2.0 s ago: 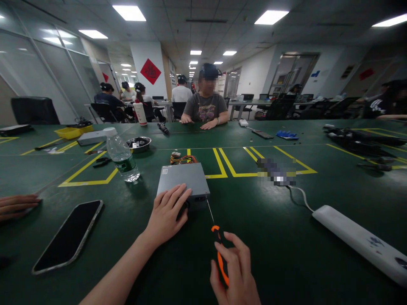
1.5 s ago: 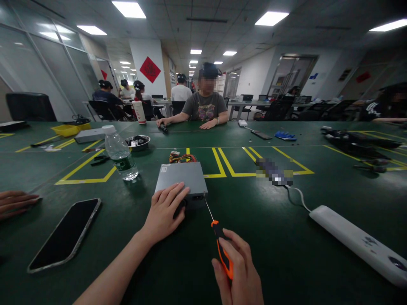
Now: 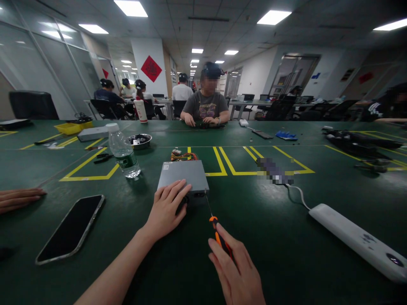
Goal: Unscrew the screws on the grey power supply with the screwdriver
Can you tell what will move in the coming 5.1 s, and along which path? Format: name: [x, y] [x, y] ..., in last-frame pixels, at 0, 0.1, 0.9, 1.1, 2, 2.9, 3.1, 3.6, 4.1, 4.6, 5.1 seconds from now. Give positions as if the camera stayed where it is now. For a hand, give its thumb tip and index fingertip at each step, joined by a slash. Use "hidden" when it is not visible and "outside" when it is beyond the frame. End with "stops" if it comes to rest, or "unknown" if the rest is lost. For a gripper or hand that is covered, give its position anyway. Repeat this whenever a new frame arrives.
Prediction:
orange and black screwdriver: [215, 225] [217, 224] [216, 226] [221, 223] [220, 223] [213, 225] [212, 225] [207, 226] [202, 226] [203, 224] [205, 220]
right hand: [218, 254]/[210, 241] [219, 253]/[213, 240] [222, 254]/[215, 239] [227, 248]/[219, 237] [226, 253]/[217, 238] [220, 273]/[208, 247] [216, 273]/[214, 248] unknown

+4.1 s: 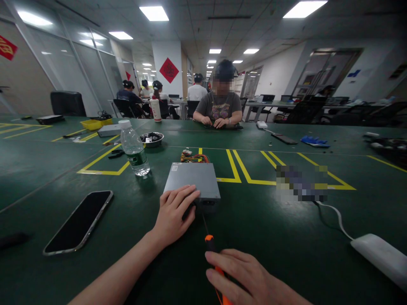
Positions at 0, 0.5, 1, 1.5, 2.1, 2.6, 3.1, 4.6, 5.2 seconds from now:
right hand: [228, 296]/[210, 277] [228, 300]/[212, 277] outside/[215, 270] outside/[206, 288] [207, 290]/[194, 280] [212, 284]/[196, 274] [216, 281]/[200, 262] outside/[207, 284] outside/[212, 285]

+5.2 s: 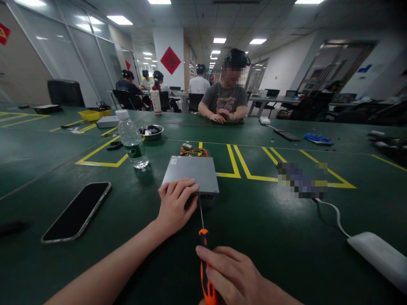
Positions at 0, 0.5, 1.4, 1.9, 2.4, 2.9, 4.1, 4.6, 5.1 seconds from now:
orange and black screwdriver: [203, 236] [224, 237] [224, 234] [217, 238] [215, 238] stops
right hand: [211, 302]/[208, 277] outside/[231, 278] [233, 300]/[232, 272] [216, 281]/[210, 272] [216, 288]/[206, 271] [218, 284]/[208, 272] [220, 285]/[211, 276] [203, 273]/[206, 265] unknown

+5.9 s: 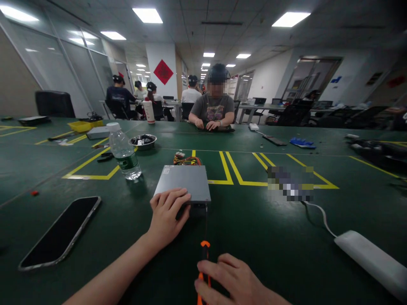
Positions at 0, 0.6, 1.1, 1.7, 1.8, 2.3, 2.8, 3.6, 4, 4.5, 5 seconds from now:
orange and black screwdriver: [205, 249] [209, 247] [208, 249] [206, 249] [207, 249] [209, 248] [199, 248] [194, 249] stops
right hand: [211, 297]/[199, 285] [218, 293]/[209, 286] [206, 300]/[204, 283] [210, 292]/[202, 284] [208, 304]/[207, 288] outside/[208, 286] outside/[199, 289] outside/[194, 291] [197, 304]/[190, 294] outside/[190, 291] outside/[190, 292]

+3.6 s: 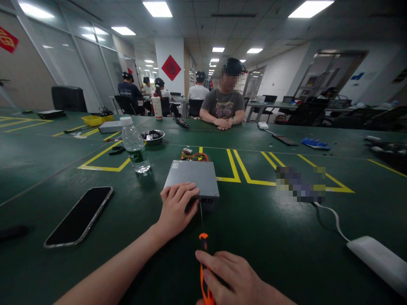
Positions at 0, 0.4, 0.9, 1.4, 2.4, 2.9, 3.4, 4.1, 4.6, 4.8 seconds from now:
right hand: [204, 304]/[203, 280] [207, 292]/[200, 282] [210, 303]/[200, 280] [206, 304]/[200, 280] [208, 298]/[200, 281] [209, 296]/[198, 279] [209, 296]/[200, 278] outside/[198, 274] stops

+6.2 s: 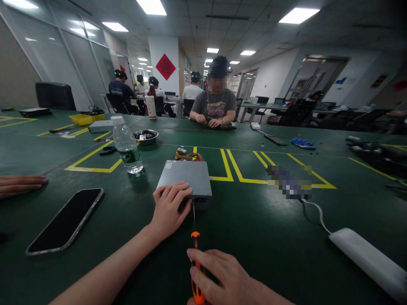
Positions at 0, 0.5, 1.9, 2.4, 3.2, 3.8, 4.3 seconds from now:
orange and black screwdriver: [195, 240] [197, 239] [196, 240] [197, 240] [197, 240] [216, 242] [217, 238]
right hand: outside/[191, 273] outside/[195, 275] outside/[193, 274] outside/[192, 275] outside/[197, 275] [222, 301]/[220, 279] [223, 296]/[221, 271]

